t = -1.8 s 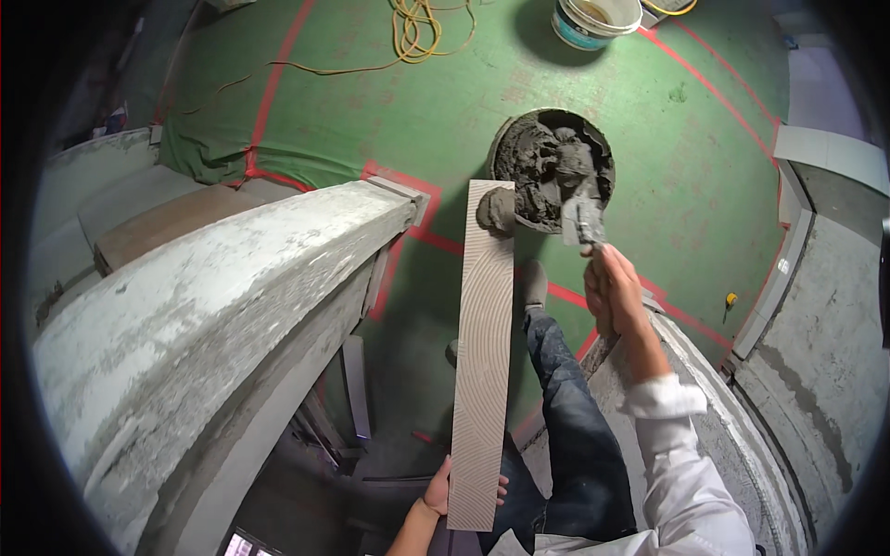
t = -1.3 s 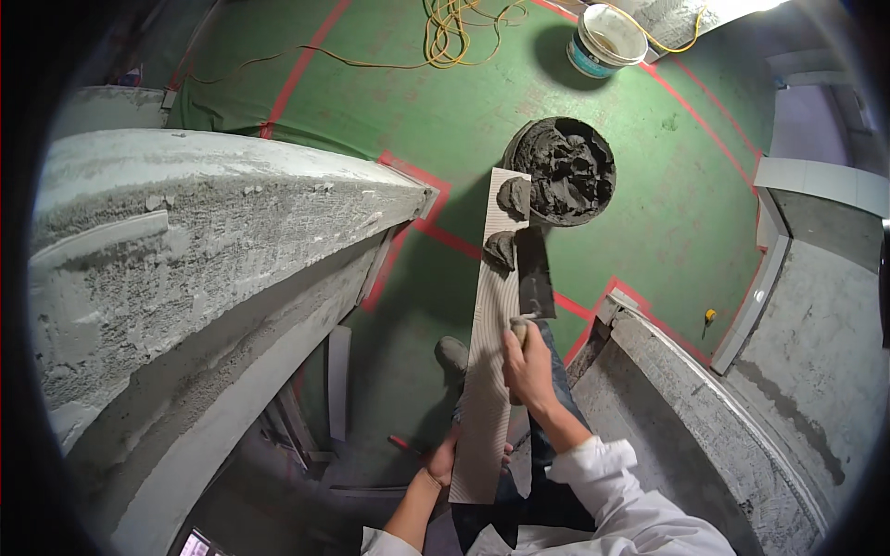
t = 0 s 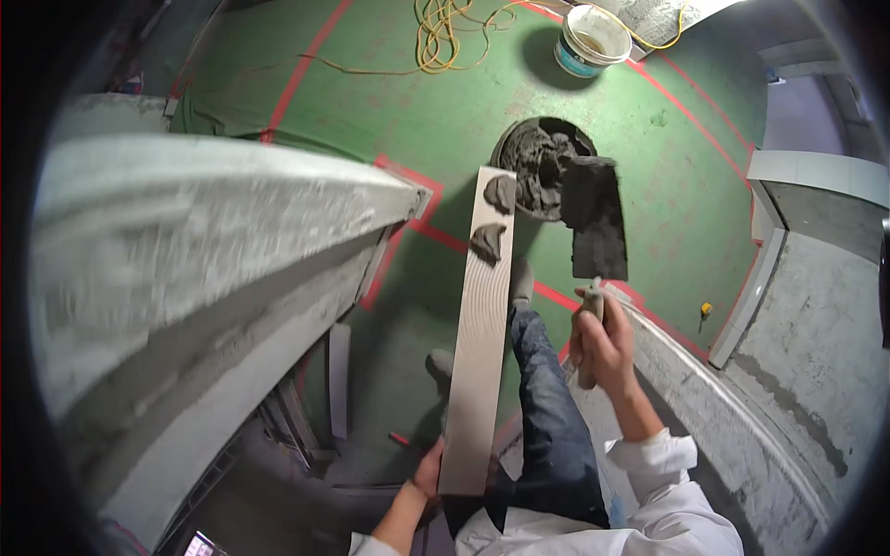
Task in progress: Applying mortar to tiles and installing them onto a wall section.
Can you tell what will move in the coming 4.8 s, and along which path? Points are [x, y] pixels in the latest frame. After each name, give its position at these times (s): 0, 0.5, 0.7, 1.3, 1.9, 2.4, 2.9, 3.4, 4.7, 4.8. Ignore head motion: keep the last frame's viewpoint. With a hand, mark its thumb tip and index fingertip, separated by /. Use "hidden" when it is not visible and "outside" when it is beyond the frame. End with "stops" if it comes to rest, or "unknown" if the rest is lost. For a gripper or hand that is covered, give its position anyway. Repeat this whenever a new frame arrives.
long narrow skirting tile: [481, 331] [473, 338] [474, 337] [476, 322] [477, 333] [476, 341] [473, 334] [475, 318] [479, 355] [471, 359]
rectangular metal trowel: [598, 250] [529, 356] [591, 264] [545, 189] [598, 279] [478, 468] [593, 261] [559, 184] [490, 547] [487, 548]
left hand: [441, 432]/[488, 443] [436, 428]/[482, 434] [427, 445]/[475, 438] [431, 463]/[478, 456] [432, 448]/[478, 441] [443, 428]/[477, 425] [428, 451]/[475, 429] [425, 451]/[480, 432] [459, 425]/[492, 418] [456, 429]/[489, 424]
right hand: [587, 312]/[579, 296] [521, 383]/[515, 382] [580, 295]/[587, 299] [554, 193]/[546, 204] [606, 317]/[590, 304] [470, 484]/[473, 470] [591, 293]/[602, 295] [553, 200]/[562, 212] [486, 550]/[496, 540] [489, 553]/[496, 543]

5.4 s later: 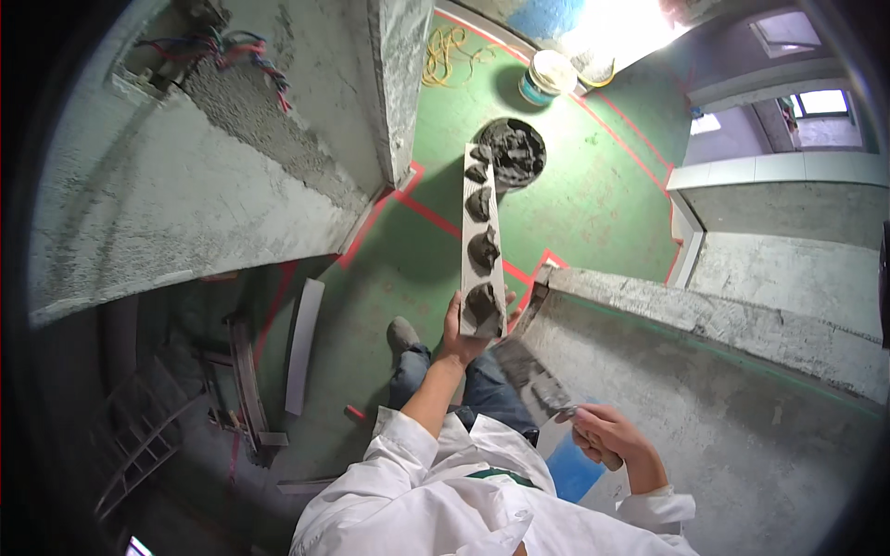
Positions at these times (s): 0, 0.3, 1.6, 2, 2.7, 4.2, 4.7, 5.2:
long narrow skirting tile: [481, 222] [482, 214] [470, 247] [429, 368] [340, 485] [374, 477] [384, 466] [380, 456]
rectangular metal trowel: [541, 389] [603, 261] [523, 158] hidden hidden hidden hidden hidden
left hand: [459, 290]/[494, 279] [448, 288]/[484, 280] [443, 348]/[461, 335] [442, 468]/[433, 448] [451, 500]/[420, 491] [422, 433]/[415, 430] [424, 430]/[420, 429] [419, 426]/[418, 422]
right hand: [579, 410]/[564, 426] [592, 291]/[588, 302] [474, 202]/[459, 221] [409, 299]/[405, 310] [295, 468]/[301, 469] [363, 494]/[366, 492] [372, 476]/[374, 474] [378, 484]/[374, 482]

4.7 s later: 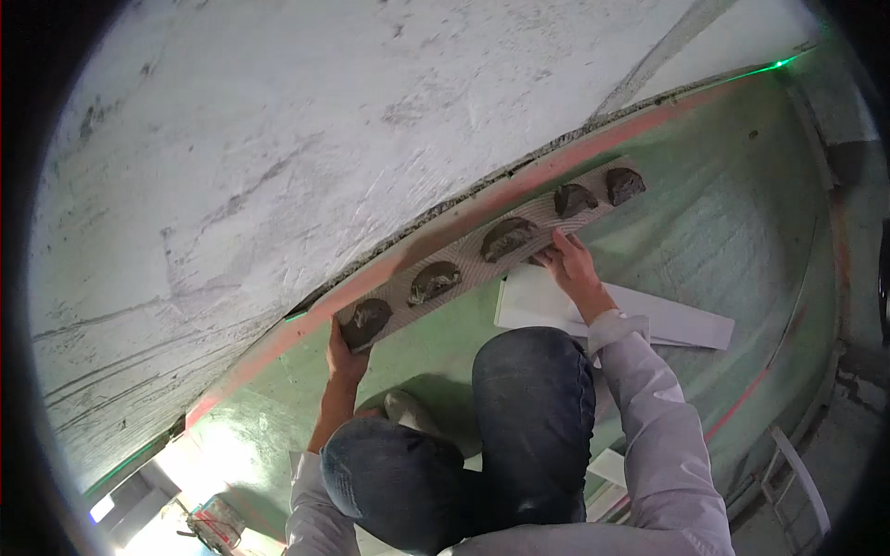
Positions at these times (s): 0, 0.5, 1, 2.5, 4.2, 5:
long narrow skirting tile: [501, 246] [504, 253] [506, 253] [510, 268] [452, 239] [459, 238]
left hand: [331, 317]/[350, 306] [345, 320]/[356, 311] [342, 320]/[358, 311] [359, 340]/[374, 327] [320, 308]/[330, 298] [322, 304]/[329, 298]
right hand: [558, 229]/[550, 226] [557, 205]/[565, 209] [555, 175]/[567, 169] [492, 197]/[504, 193] [542, 208]/[538, 208] [545, 210]/[543, 211]

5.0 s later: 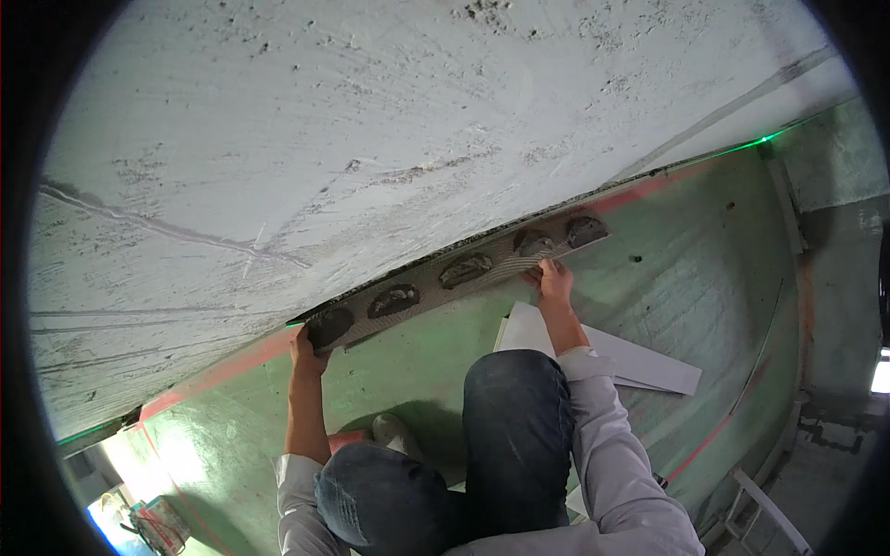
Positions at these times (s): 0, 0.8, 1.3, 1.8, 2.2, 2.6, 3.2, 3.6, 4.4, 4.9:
long narrow skirting tile: [466, 274] [462, 271] [460, 271] [448, 270] [447, 268] [445, 264] [440, 250] stops
red rubber mallet: [348, 439] [348, 439] [348, 439] [348, 439] [348, 439] [348, 439] [348, 439] [336, 449] [575, 273] [577, 242]
left hand: [306, 322]/[313, 317] [302, 323]/[310, 320] [310, 336]/[323, 326] [311, 345]/[320, 332] [307, 334]/[317, 319] [330, 314]/[335, 308] [330, 381]/[320, 370] [347, 447]/[316, 435] [477, 282]/[462, 278] [401, 249]/[407, 253]
right hand: [541, 257]/[539, 259] [542, 254]/[539, 254] [546, 245]/[542, 249] [543, 237]/[539, 241] [545, 226]/[542, 229] [533, 228]/[526, 229] [533, 235]/[534, 241] [430, 308]/[432, 309] [562, 311]/[561, 323] [572, 258]/[560, 277]

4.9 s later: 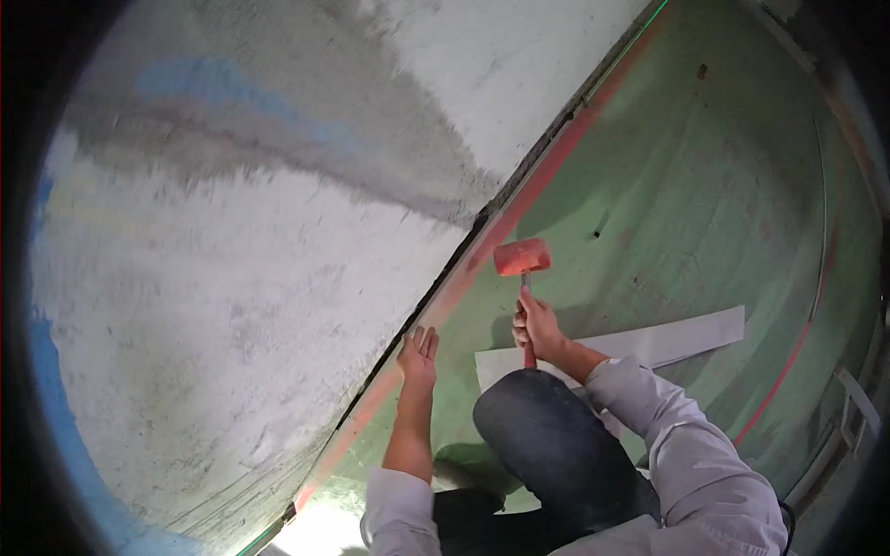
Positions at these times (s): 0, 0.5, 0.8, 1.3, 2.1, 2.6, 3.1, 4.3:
red rubber mallet: [524, 267] [528, 262] [527, 264] [524, 269] [506, 280] [514, 290] [540, 280] [443, 369]
left hand: [402, 339]/[414, 332] [416, 334]/[429, 329] [414, 336]/[426, 329] [416, 333]/[426, 328] [413, 338]/[425, 334] [415, 331]/[427, 332] [445, 348]/[452, 345] [391, 360]/[398, 373]
right hand: [526, 286]/[522, 309] [529, 290]/[524, 312] [528, 287]/[524, 311] [528, 292]/[528, 316] [513, 308]/[523, 333] [523, 315]/[541, 335] [555, 301]/[567, 302] [453, 368]/[449, 357]

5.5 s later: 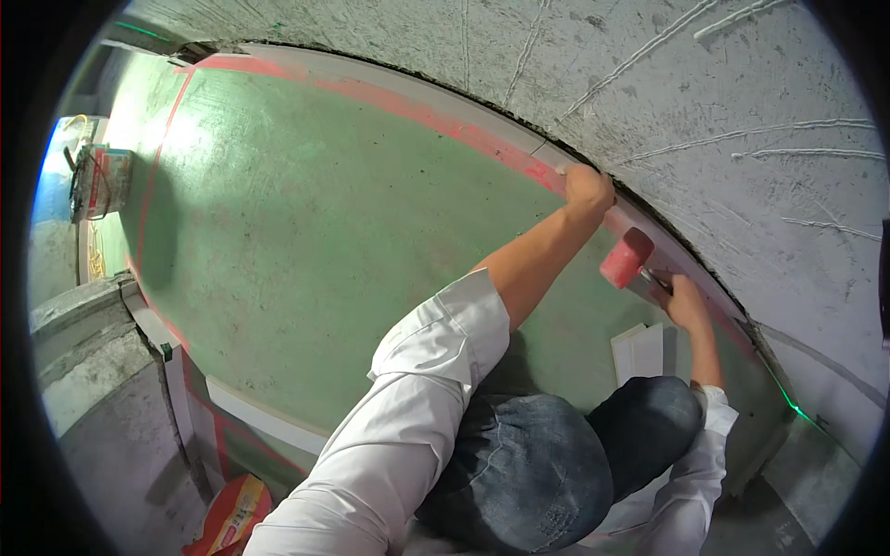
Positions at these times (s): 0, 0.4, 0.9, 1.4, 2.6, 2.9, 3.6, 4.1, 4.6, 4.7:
red rubber mallet: [633, 263] [629, 271] [642, 262] [619, 273] [708, 321] [708, 320] [708, 318] [714, 327] [691, 317] [699, 327]
left hand: [607, 174]/[570, 171] [598, 176]/[580, 177] [601, 176]/[577, 177] [598, 173]/[565, 165] [597, 171]/[587, 173] [591, 168]/[584, 169] [603, 178]/[594, 177] [602, 181]/[593, 174] [592, 197]/[599, 191] [615, 203]/[609, 206]
right hand: [659, 287]/[660, 272] [656, 295]/[655, 280] [656, 292]/[654, 277] [629, 325]/[633, 295] [680, 336]/[701, 330] [680, 338]/[697, 331] [679, 335]/[698, 329] [687, 338]/[704, 335] [663, 339]/[682, 327] [671, 345]/[688, 333]

